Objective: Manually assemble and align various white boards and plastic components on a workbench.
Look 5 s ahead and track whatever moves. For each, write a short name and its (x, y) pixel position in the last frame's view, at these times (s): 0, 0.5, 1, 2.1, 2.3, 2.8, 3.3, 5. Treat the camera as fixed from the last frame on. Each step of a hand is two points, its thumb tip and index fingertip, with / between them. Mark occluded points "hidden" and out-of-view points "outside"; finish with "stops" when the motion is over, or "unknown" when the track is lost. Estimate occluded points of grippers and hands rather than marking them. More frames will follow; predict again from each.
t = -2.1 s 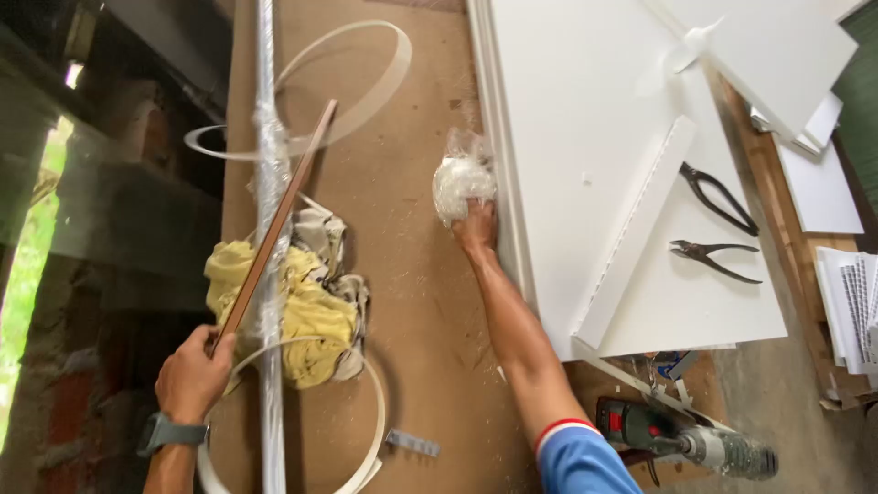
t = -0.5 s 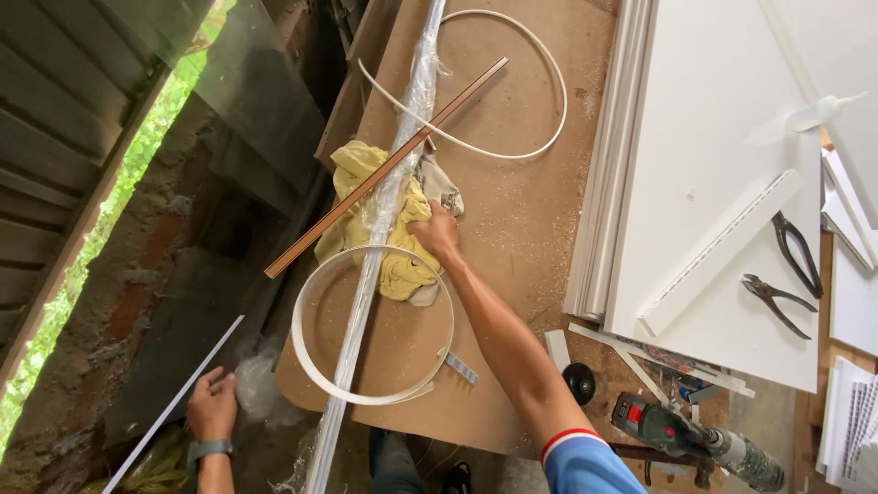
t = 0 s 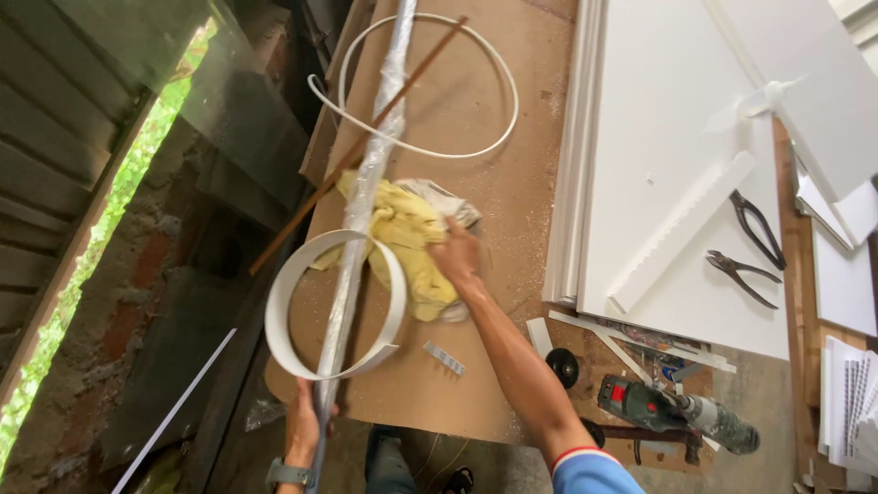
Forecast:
bundle of yellow and grey rags: (405, 244) (560, 295) outside hidden hidden hidden hidden hidden
long plastic-wrapped metal rail: (377, 151) (382, 178) (342, 244) stops
large loop of white edge banding: (423, 85) (423, 85) (423, 85) (423, 85) (423, 85) (432, 80) (380, 150) (412, 209)
small perforated metal plate: (443, 357) (443, 357) (443, 357) (443, 357) (442, 381) (636, 367) (532, 392) (646, 454)
left hand: (298, 379)/(334, 396) (313, 367)/(306, 390) outside outside (362, 324)/(359, 281) (426, 168)/(425, 167) (331, 247)/(334, 222) unknown
right hand: (436, 239)/(446, 220) (595, 342)/(622, 310) outside (474, 459)/(480, 427) (452, 408)/(465, 374) (614, 386)/(611, 381) (516, 396)/(512, 386) (620, 439)/(615, 436)

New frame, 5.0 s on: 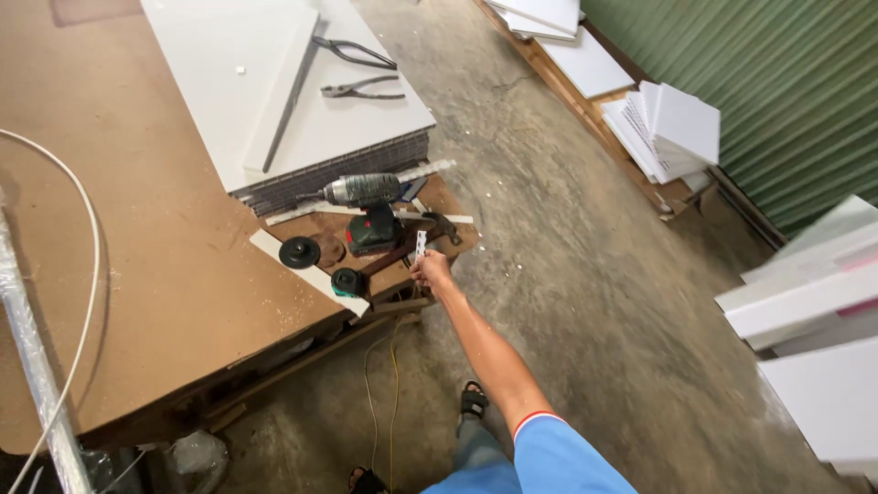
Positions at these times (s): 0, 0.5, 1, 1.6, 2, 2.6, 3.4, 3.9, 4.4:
small perforated metal plate: (420, 247) (433, 252) (444, 256) stops
thick glossy white board: outside outside outside outside outside outside outside outside (270, 3)
right hand: (416, 255)/(414, 257) (423, 264)/(420, 254) (534, 160)/(524, 162) outside (463, 10)/(466, 25) outside outside outside (376, 21)/(367, 25)

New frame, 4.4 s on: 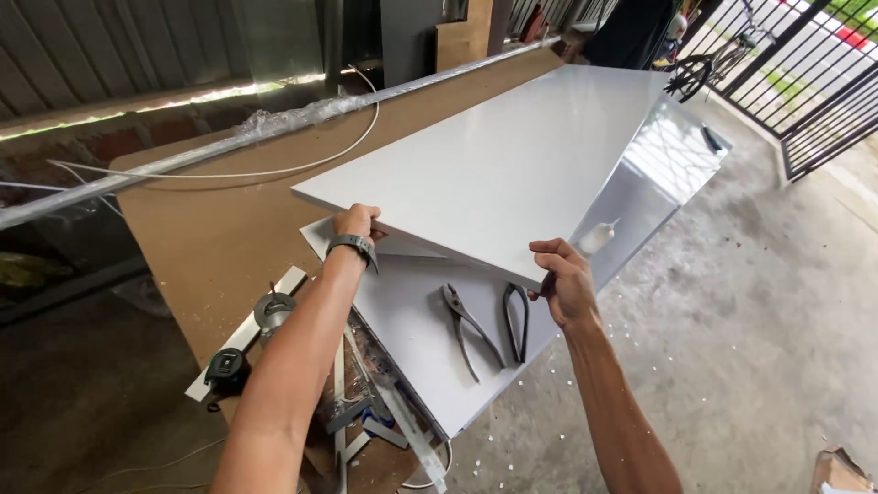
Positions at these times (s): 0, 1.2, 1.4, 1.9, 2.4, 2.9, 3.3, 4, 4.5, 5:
thick glossy white board: (521, 158) (217, 150) (178, 156) (123, 144) (63, 151) (75, 159) (52, 154) (151, 166) (122, 100) (188, 116)
left hand: (376, 207)/(375, 209) (121, 269)/(123, 273) (98, 265)/(110, 274) outside outside outside outside outside outside (160, 294)/(184, 293)
right hand: (543, 256)/(534, 248) outside outside outside (140, 317)/(186, 290) (163, 325)/(194, 300) (166, 326)/(177, 320) (200, 320)/(189, 322) (164, 304)/(187, 310) outside/(65, 163)

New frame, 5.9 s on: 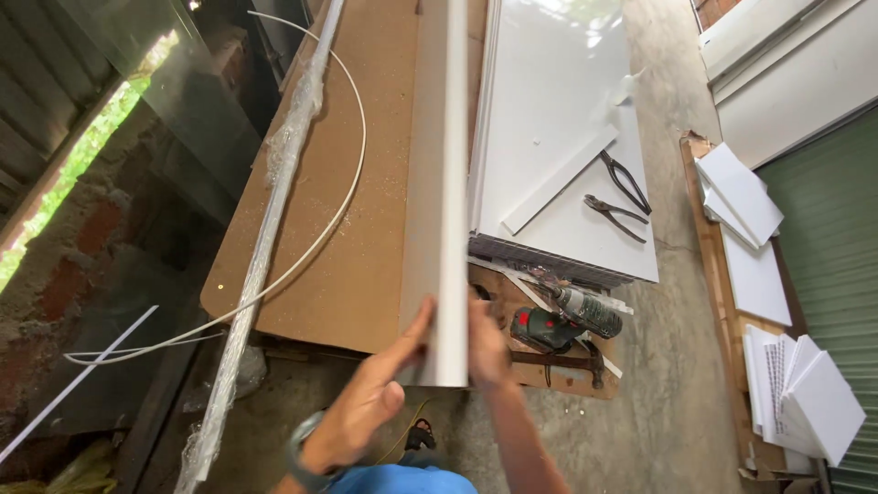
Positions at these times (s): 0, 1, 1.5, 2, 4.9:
long plastic-wrapped metal rail: (291, 144) (291, 144) (291, 144) (291, 144) (267, 137)
large loop of white edge banding: (343, 206) (343, 206) (343, 206) (343, 206) (260, 227)
thick glossy white board: (442, 172) (322, 177) (334, 201) (339, 225) hidden
left hand: (398, 388)/(419, 305) (180, 338)/(173, 352) (190, 395)/(181, 398) (192, 379)/(185, 375) (226, 326)/(211, 319)
right hand: (477, 305)/(446, 287) (415, 361)/(416, 365) (421, 412)/(428, 419) (418, 411)/(424, 413) unknown

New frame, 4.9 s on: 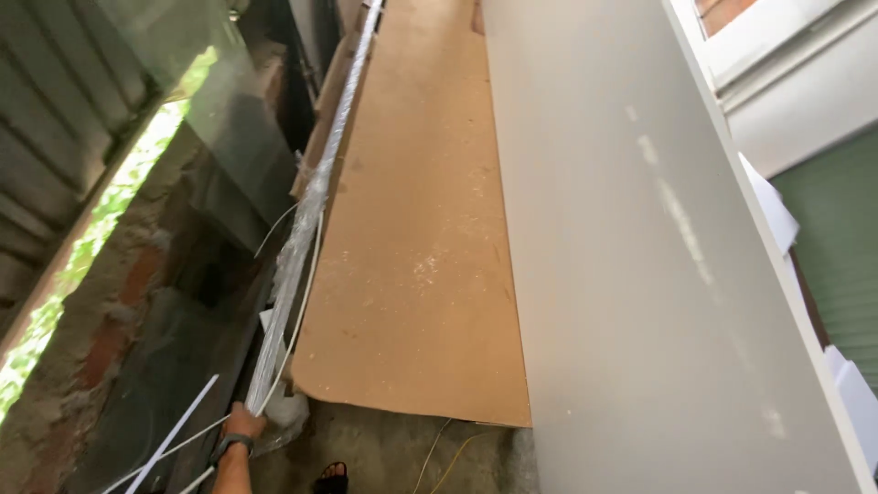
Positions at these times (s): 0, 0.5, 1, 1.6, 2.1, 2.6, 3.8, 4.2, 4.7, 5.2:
long plastic-wrapped metal rail: (313, 199) (267, 335) hidden hidden hidden hidden hidden hidden hidden hidden
large loop of white edge banding: (305, 302) (285, 334) (244, 402) (244, 402) (244, 402) (244, 402) hidden hidden hidden hidden
thick glossy white board: hidden hidden (632, 310) (461, 246) (438, 247) (471, 255) (536, 318) outside stops
long thin white panel: (744, 183) (744, 183) (744, 183) (744, 183) (744, 183) (744, 183) (744, 183) (744, 183) (744, 183) (718, 226)
left hand: (262, 418)/(244, 408) (272, 402)/(238, 374) outside/(577, 466) (267, 448)/(251, 434) unknown

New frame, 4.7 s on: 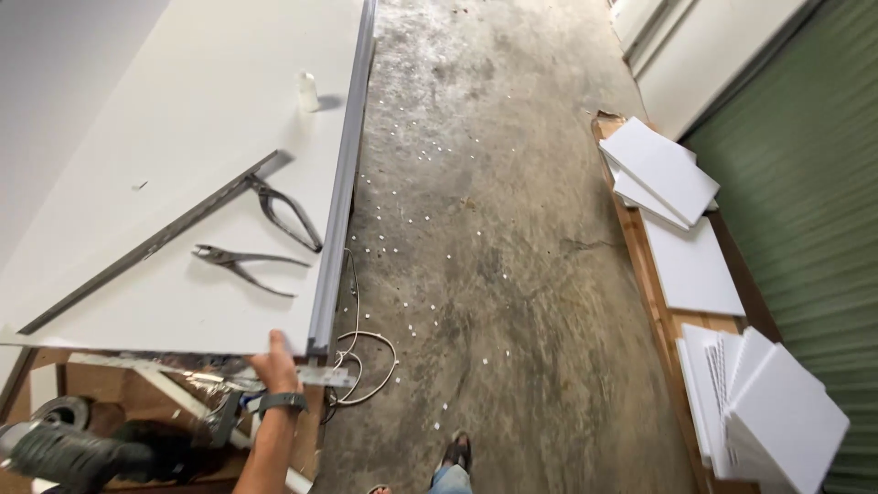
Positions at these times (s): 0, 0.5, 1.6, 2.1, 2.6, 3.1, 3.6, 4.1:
long thin white panel: (213, 137) (238, 138) (293, 82) (303, 100) (301, 103) (238, 121) (235, 124) (254, 135)
left hand: (274, 332)/(255, 336) (265, 363)/(246, 387) (361, 338)/(331, 366) (354, 342)/(336, 354) (360, 326)/(336, 346) (356, 312)/(358, 312) (349, 323)/(352, 324) (361, 329)/(352, 340)

